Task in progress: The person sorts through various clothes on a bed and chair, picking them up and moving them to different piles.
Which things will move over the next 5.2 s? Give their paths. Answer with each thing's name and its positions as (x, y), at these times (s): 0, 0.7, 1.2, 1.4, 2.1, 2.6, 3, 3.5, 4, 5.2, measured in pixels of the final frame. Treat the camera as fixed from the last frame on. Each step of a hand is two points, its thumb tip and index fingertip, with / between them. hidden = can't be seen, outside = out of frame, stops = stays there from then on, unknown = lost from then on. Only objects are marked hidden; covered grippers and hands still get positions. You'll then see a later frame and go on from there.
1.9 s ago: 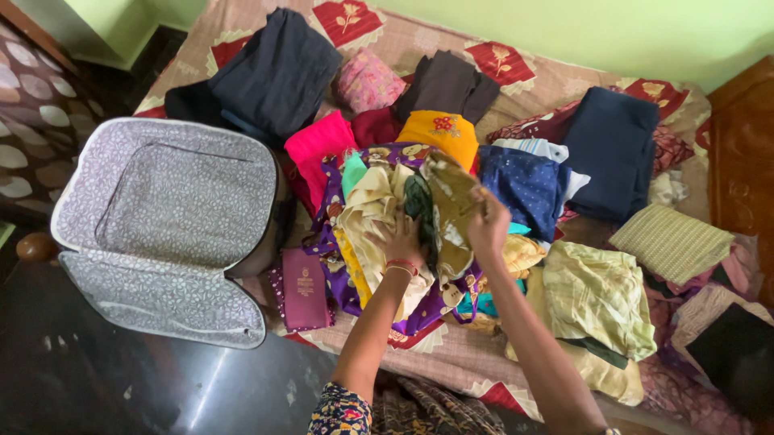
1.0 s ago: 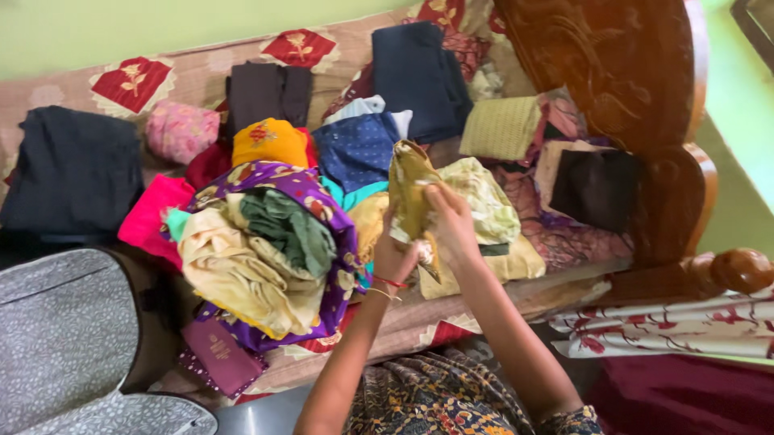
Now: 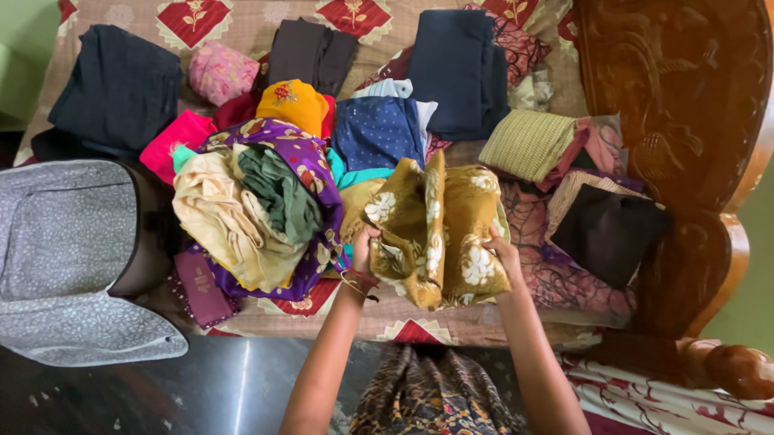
mustard floral garment: (435, 236) (437, 219) (452, 220) (450, 214) (490, 189) (435, 211) (427, 208) (412, 205) (412, 206) (395, 206)
left hand: (377, 231)/(390, 227) (388, 215)/(394, 220) (403, 214)/(407, 222) (407, 211)/(414, 219) (392, 198)/(398, 201) (334, 187)/(340, 183) (336, 194)/(340, 194) (353, 205)/(359, 208) (348, 210)/(353, 216) (312, 217)/(311, 209)
right hand: (480, 241)/(479, 216) (482, 218)/(481, 204) (490, 228)/(505, 209) (432, 219)/(449, 197) (570, 156)/(562, 143) (542, 205)/(537, 206) (523, 208)/(532, 184) (422, 221)/(444, 186) (468, 210)/(481, 189) (421, 228)/(420, 203)

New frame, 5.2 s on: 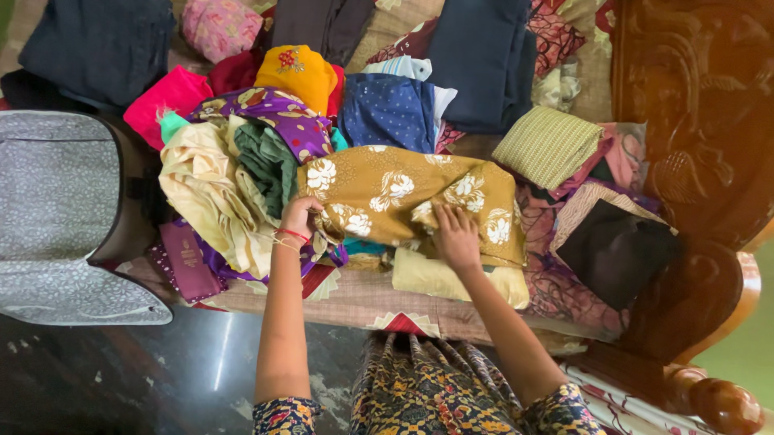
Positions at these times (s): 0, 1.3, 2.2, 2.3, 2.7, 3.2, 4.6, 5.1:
mustard floral garment: (409, 203) (425, 212) (472, 215) (485, 219) (466, 220) (475, 227) (464, 234) (535, 246)
cream striped folded cloth: (547, 147) (547, 147) (547, 147) (547, 147) (547, 147) (560, 136) (553, 128) (473, 230)
left hand: (318, 204)/(318, 196) (344, 198)/(342, 176) (378, 217)/(386, 192) (393, 219)/(402, 190) (399, 219)/(406, 186) (391, 230)/(407, 213) (389, 244)/(398, 212) (406, 243)/(399, 211)
right hand: (434, 229)/(436, 203) (501, 214)/(518, 212) (589, 203)/(599, 198) (601, 214)/(614, 211) (553, 200)/(570, 180) (565, 156)/(560, 137) (570, 140)/(582, 131) (487, 260)/(501, 261)

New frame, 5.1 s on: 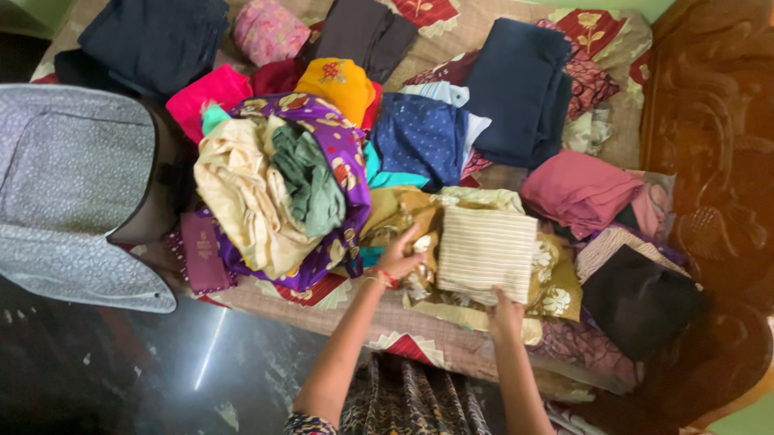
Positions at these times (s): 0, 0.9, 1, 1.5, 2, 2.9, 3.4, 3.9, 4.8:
mustard floral garment: (550, 275) (549, 271) (546, 269) (424, 247) (559, 276) (550, 276) (550, 276) (539, 273) (553, 249)
golden yellow cloth: (389, 209) (396, 201) (396, 198) (394, 167) (480, 243) (470, 229) (475, 232) (457, 221) (449, 222)
left hand: (420, 256)/(418, 223) (432, 276)/(438, 261) (422, 279)/(433, 256) (405, 258)/(414, 231) (404, 242)/(397, 219) (501, 273)/(507, 249) (487, 282)/(496, 240) (473, 275)/(481, 234) (463, 270)/(470, 231)
right hand: (500, 284)/(513, 287) (375, 225)/(370, 193) (380, 207)/(369, 189) (435, 182)/(423, 161) (496, 265)/(504, 262) (493, 291)/(492, 286) (496, 262)/(503, 251) (484, 252)/(483, 248) (533, 277)/(544, 269)

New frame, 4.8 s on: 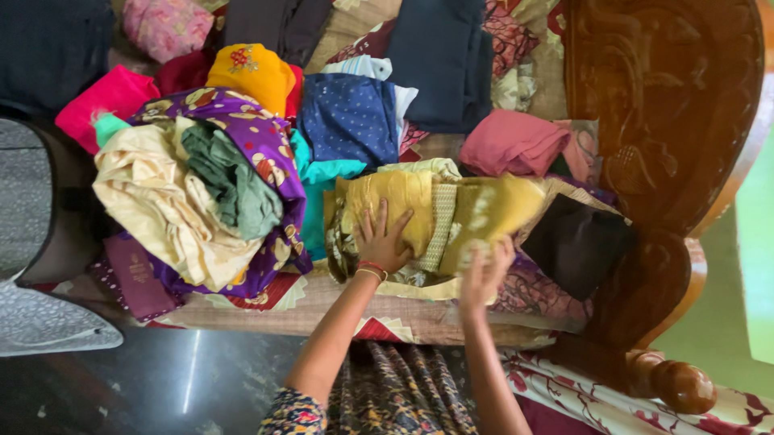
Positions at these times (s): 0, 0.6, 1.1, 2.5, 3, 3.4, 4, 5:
mustard floral garment: (490, 220) (384, 211) (370, 223) (472, 111) (516, 90) (519, 168) (565, 213) (427, 229)
pale green patterned cloth: (421, 168) (421, 168) (421, 168) (421, 168) (422, 198) (410, 182) (409, 224) (365, 208)
left hand: (409, 254)/(410, 214) (372, 260)/(367, 235) (369, 253)/(358, 240) (349, 215)/(347, 200) (410, 197)/(382, 214) (422, 204)/(412, 211) (397, 253)/(385, 237) (415, 252)/(378, 223)
right hand: (472, 251)/(482, 243) (321, 254)/(322, 245) (329, 252)/(327, 241) (504, 142)/(483, 133) (556, 133)/(528, 121) (544, 198)/(528, 187) (533, 214)/(598, 204) (440, 246)/(474, 227)

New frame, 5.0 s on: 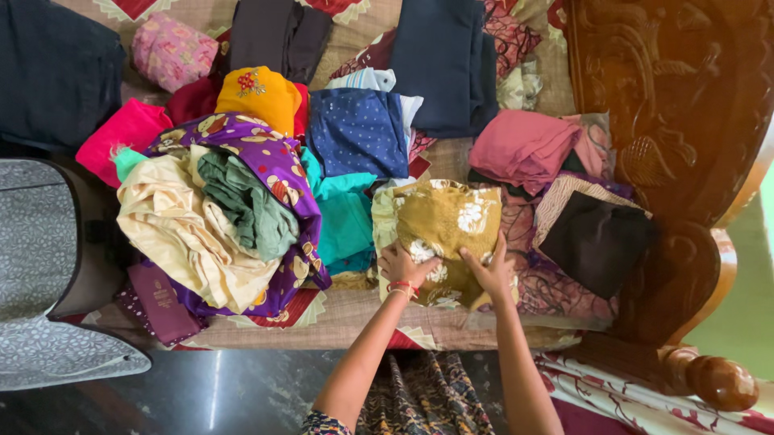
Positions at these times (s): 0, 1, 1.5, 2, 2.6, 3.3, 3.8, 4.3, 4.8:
mustard floral garment: (447, 236) (425, 231) (428, 233) (430, 231) (433, 223) (447, 204) stops
dark green cloth: (235, 193) (235, 193) (235, 193) (235, 193) (235, 193) (235, 193) (227, 182) (239, 172) (231, 251)
left hand: (438, 260)/(399, 235) (389, 236)/(360, 222) (436, 261)/(421, 204) (438, 250)/(417, 199) (425, 259)/(417, 210) (299, 277)/(291, 260) (232, 250)/(223, 232) (186, 211)/(183, 191) (227, 259)/(252, 206)
right hand: (463, 252)/(495, 230) (430, 241)/(453, 214) (421, 231)/(439, 199) (419, 222)/(431, 186) (415, 230)/(435, 195) (350, 280)/(357, 258) (229, 211)/(232, 186) (231, 167)/(229, 156) (262, 237)/(253, 221)

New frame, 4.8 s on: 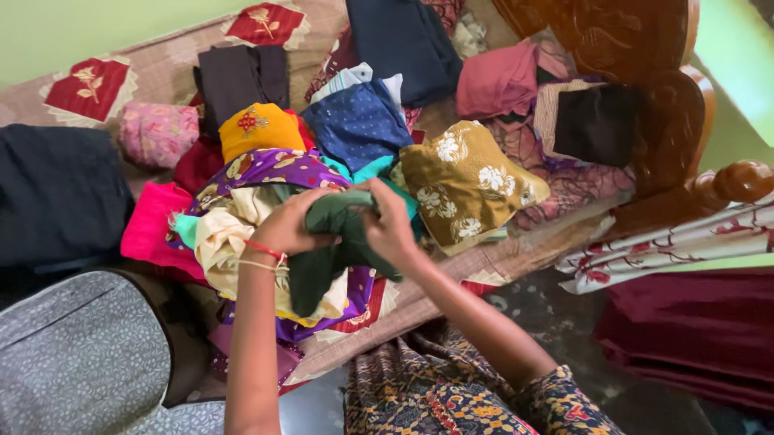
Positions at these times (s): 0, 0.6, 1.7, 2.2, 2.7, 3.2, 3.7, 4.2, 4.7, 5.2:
dark green cloth: (333, 239) (467, 216) (430, 295) (448, 262) (486, 286) (450, 251) (439, 205) (463, 193) (482, 170) (418, 219)
left hand: (335, 244)/(338, 191) (420, 231)/(422, 186) (402, 284)/(415, 256) (426, 272)/(429, 246) (432, 262)/(430, 250) (401, 255)/(387, 247) (379, 225)/(383, 206) (371, 200)/(380, 196) (470, 187)/(464, 169) (412, 220)/(402, 216)
right hand: (360, 209)/(352, 193) (486, 162)/(488, 150) (450, 288)/(446, 271) (462, 249)/(460, 250) (519, 225)/(506, 226) (486, 230)/(477, 225) (499, 193)/(492, 174) (522, 174)/(518, 171) (492, 111)/(481, 103) (469, 170)/(470, 173)

